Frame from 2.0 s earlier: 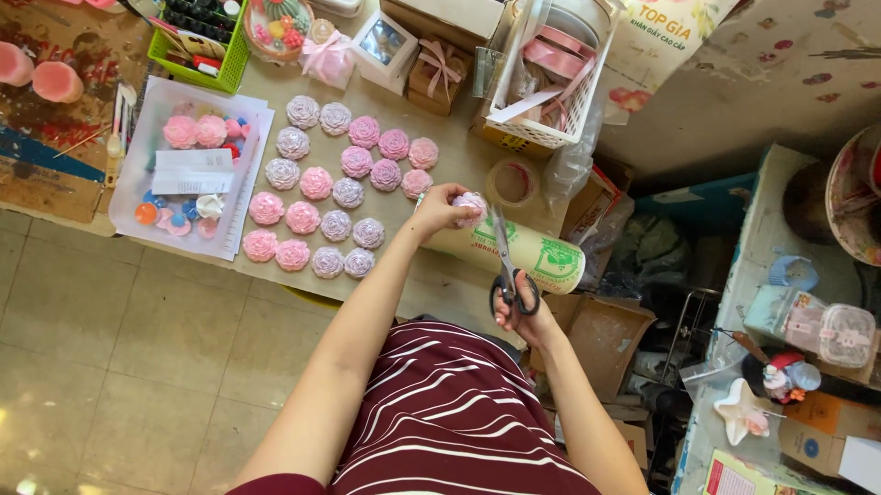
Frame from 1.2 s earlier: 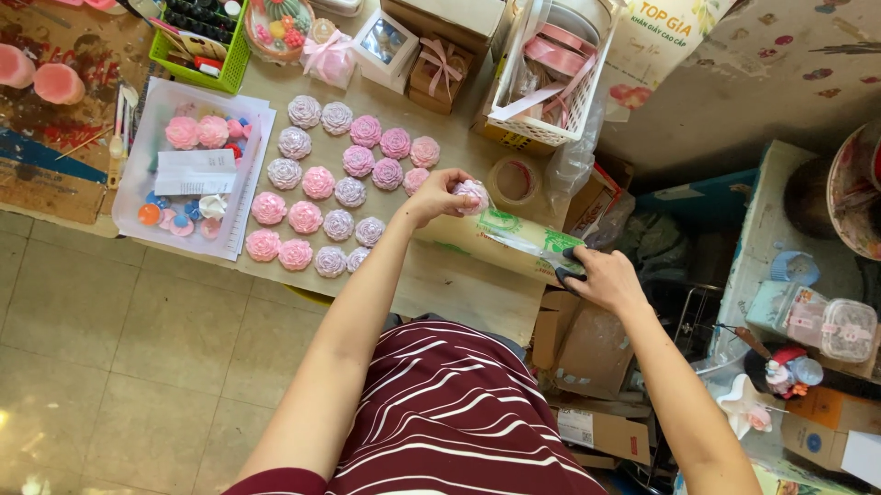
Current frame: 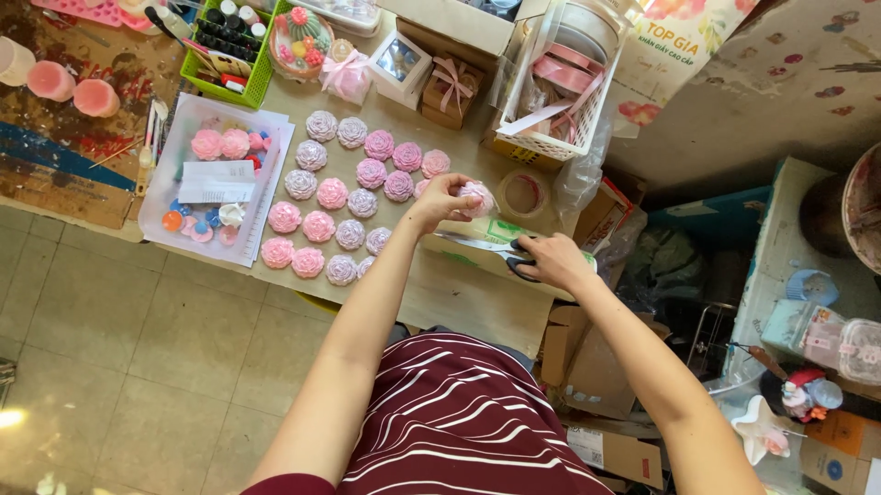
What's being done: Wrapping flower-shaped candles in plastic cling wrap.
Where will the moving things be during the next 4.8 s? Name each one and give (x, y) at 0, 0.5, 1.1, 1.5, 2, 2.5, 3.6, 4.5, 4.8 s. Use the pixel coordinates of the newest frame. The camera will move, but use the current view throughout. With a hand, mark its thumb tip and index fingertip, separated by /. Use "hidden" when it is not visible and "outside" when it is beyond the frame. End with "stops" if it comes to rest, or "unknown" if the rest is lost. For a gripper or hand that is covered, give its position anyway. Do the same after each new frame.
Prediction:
black-handled scissors: (498, 249) (500, 239) (506, 186) (500, 208) stops
pale pink flower candle: (475, 199) (457, 174) (474, 208) (471, 224) (435, 265) (440, 289) (439, 294) (448, 287) (425, 250)
left hand: (478, 204)/(479, 188) (459, 169)/(455, 161) (447, 193)/(468, 192) (449, 217)/(456, 210) (405, 225)/(418, 237) (437, 235)/(450, 245) (408, 259)/(433, 281) (438, 255)/(455, 270) (384, 221)/(413, 225)
right hand: (518, 267)/(525, 245) (511, 255)/(520, 240) (521, 197)/(530, 185) (503, 230)/(500, 226) (467, 253)/(473, 255) (449, 281)/(459, 275) (470, 292)/(484, 298) (447, 261)/(434, 248) (460, 262)/(460, 250)

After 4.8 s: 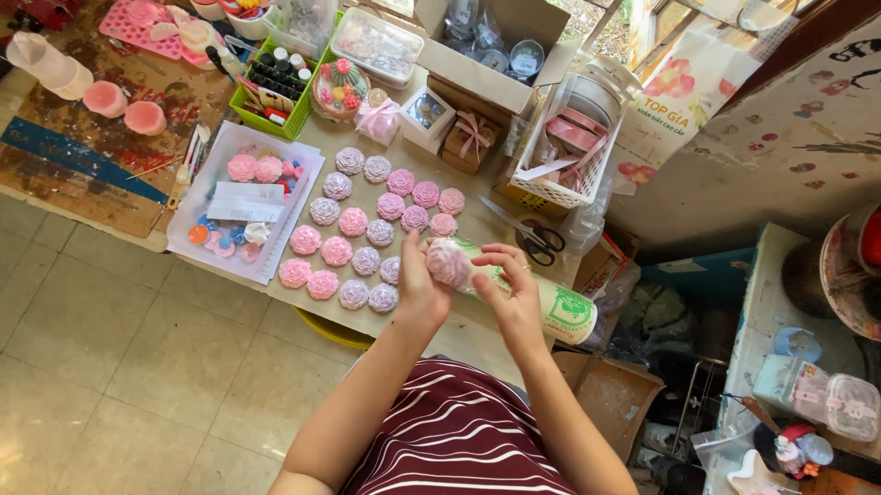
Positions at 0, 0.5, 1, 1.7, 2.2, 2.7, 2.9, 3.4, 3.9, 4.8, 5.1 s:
pale pink flower candle: (447, 263) (462, 281) (452, 280) (439, 283) (441, 291) (437, 290) (441, 287) (439, 289) (439, 295) (447, 329) (435, 317)
left hand: (412, 234)/(438, 239) (446, 258)/(469, 255) (441, 245)/(461, 253) (406, 252)/(427, 266) (408, 246)/(429, 274) (427, 241)/(438, 246) (436, 238)/(456, 241) (422, 250)/(426, 273) (430, 245)/(428, 275) (466, 270)/(485, 298) (417, 265)/(440, 302)
right hand: (484, 271)/(482, 262) (471, 264)/(477, 262) (450, 293)/(472, 288) (448, 295)/(454, 285) (476, 268)/(479, 274) (447, 271)/(452, 274) (444, 272)/(446, 265) (450, 327)/(470, 285) (474, 305)/(489, 305) (452, 305)/(468, 290) (449, 301)/(453, 280)

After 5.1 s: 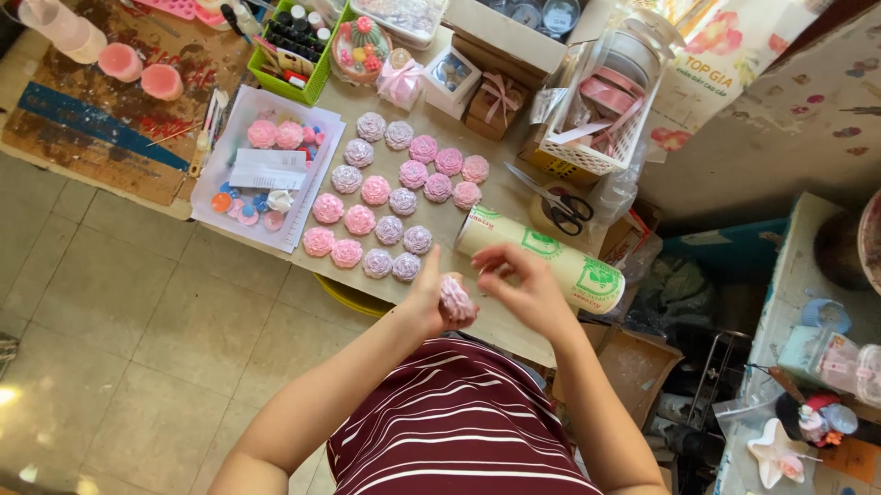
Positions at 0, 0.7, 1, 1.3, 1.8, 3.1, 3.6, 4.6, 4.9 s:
pale pink flower candle: (456, 297) (436, 255) (424, 258) (419, 255) (411, 151) stops
lavender flower candle: (406, 267) (406, 267) (406, 267) (406, 267) (406, 267) (406, 267) (406, 267) (428, 260) (428, 264)
left hand: (437, 244)/(460, 282) (425, 244)/(436, 246) (396, 239)/(418, 252) (391, 242)/(414, 253) (352, 208)/(373, 210) (354, 203)/(339, 163) (364, 195)/(351, 182) (397, 272)/(398, 228) (400, 270)/(399, 226)
right hand: (475, 282)/(479, 260) (441, 285)/(450, 236) (420, 276)/(434, 240) (412, 268)/(424, 232) (406, 168)/(417, 139) (459, 262)/(487, 226) (475, 275)/(502, 253) (418, 269)/(442, 251) (420, 273)/(444, 256)

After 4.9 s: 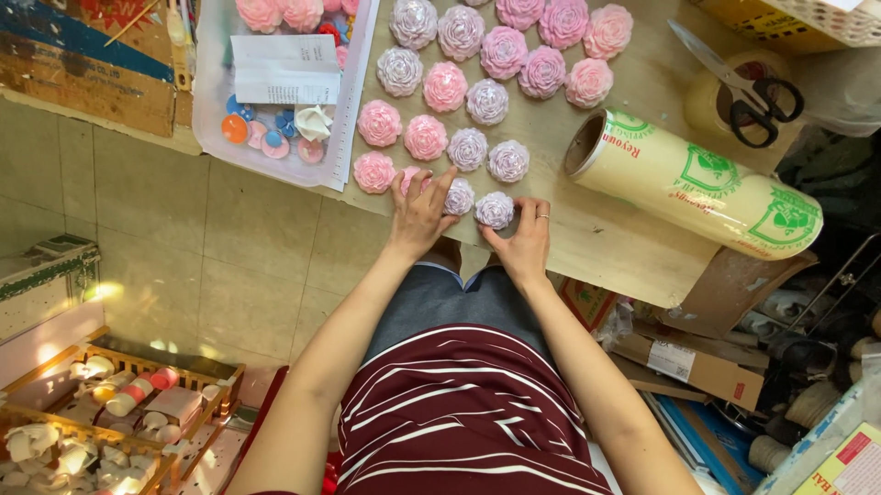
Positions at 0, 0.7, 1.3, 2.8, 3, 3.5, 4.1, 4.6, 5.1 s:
lavender flower candle: (494, 210) (508, 209) (523, 225) (533, 261) (532, 260) (544, 259) (561, 252) stops
lavender flower candle: (487, 102) (490, 101) (467, 159) (479, 240) (479, 239) (490, 236) (494, 206) (492, 203) (492, 197)
left hand: (458, 220)/(454, 168) (497, 131)/(487, 68) (485, 181)/(456, 133) (424, 214)/(479, 206) (422, 211)/(478, 206) (450, 203)/(493, 204) (496, 227)/(497, 185) (493, 224)/(496, 184) (503, 181)/(486, 139)
right hand: (484, 226)/(516, 203) (496, 229)/(523, 203) (512, 252)/(538, 209) (524, 295)/(548, 234) (522, 295)/(546, 233) (525, 292)/(559, 234) (538, 273)/(579, 232) stops

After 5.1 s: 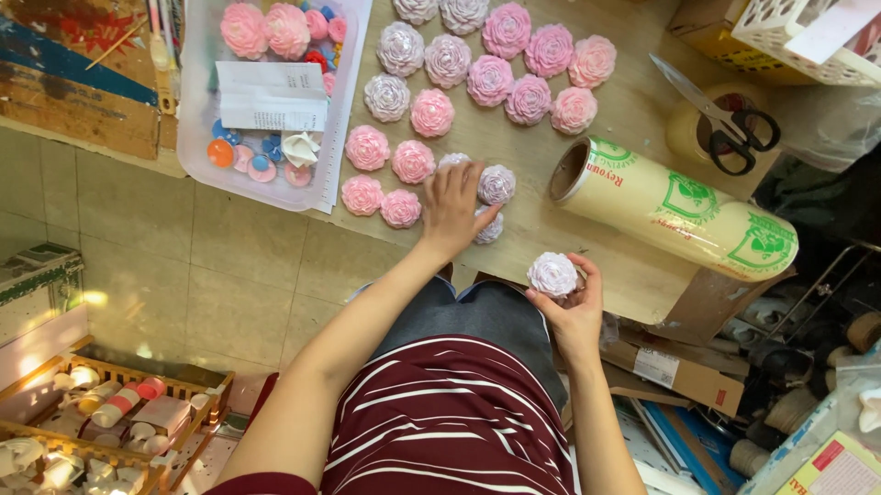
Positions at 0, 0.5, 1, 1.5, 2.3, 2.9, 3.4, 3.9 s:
pale pink flower candle: (447, 59) (447, 59) (447, 59) (447, 59) (447, 59) (447, 49) (459, 39) (508, 196)
lavender flower candle: (552, 275) (543, 252) (518, 173) (508, 175) (505, 179) (494, 195) stops
lavender flower candle: (496, 184) (495, 180) (455, 208) (462, 242) (459, 248) (404, 182) (409, 75) (454, 52)
left hand: (497, 204)/(480, 163) (512, 200)/(502, 157) (399, 184)/(455, 186) (389, 220)/(458, 211) (387, 229)/(454, 217) (425, 196)/(405, 158) (423, 93)/(390, 49) (462, 84)/(446, 25)
right hand: (531, 294)/(568, 256) (526, 269)/(561, 237) (497, 193)/(531, 155) (494, 196)/(528, 162) (494, 196)/(526, 179) (467, 72)/(445, 11) (471, 71)/(464, 19) (490, 219)/(517, 188)

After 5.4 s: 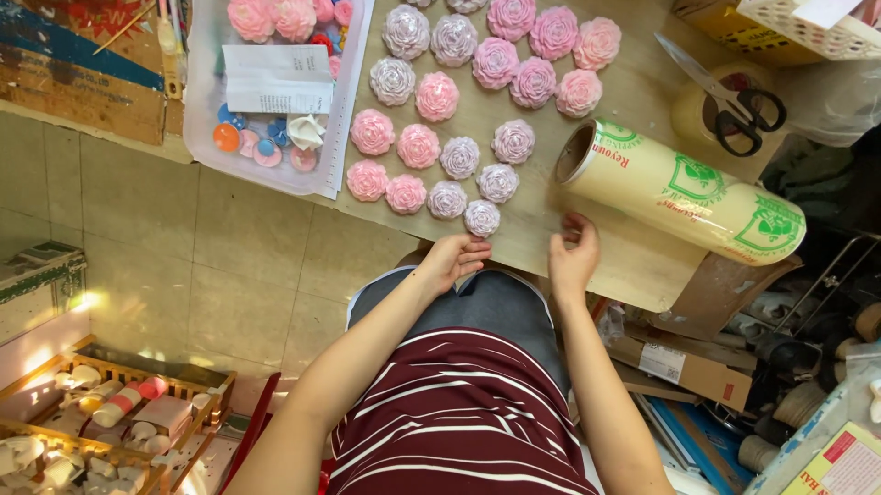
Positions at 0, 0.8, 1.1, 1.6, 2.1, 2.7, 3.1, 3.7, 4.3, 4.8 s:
roll of cling wrap: (681, 191) (681, 191) (681, 191) (681, 191) (681, 191) (639, 227) (640, 220) (636, 242) (637, 234) hidden
left hand: (470, 242)/(483, 239) (473, 255)/(473, 245) (459, 275)/(451, 221) (454, 271)/(444, 218) (469, 252)/(463, 230) (576, 233)/(560, 189) (570, 209)/(555, 191) (539, 226)/(521, 237) (787, 264)/(786, 254) unknown
right hand: (559, 236)/(570, 213) (664, 245)/(741, 213) (650, 253)/(713, 206) (645, 270)/(702, 220) (631, 301)/(677, 251) (763, 264)/(775, 238) (775, 249)/(772, 243) (867, 277)/(863, 273) (839, 256)/(837, 248) (494, 58)/(472, 3)

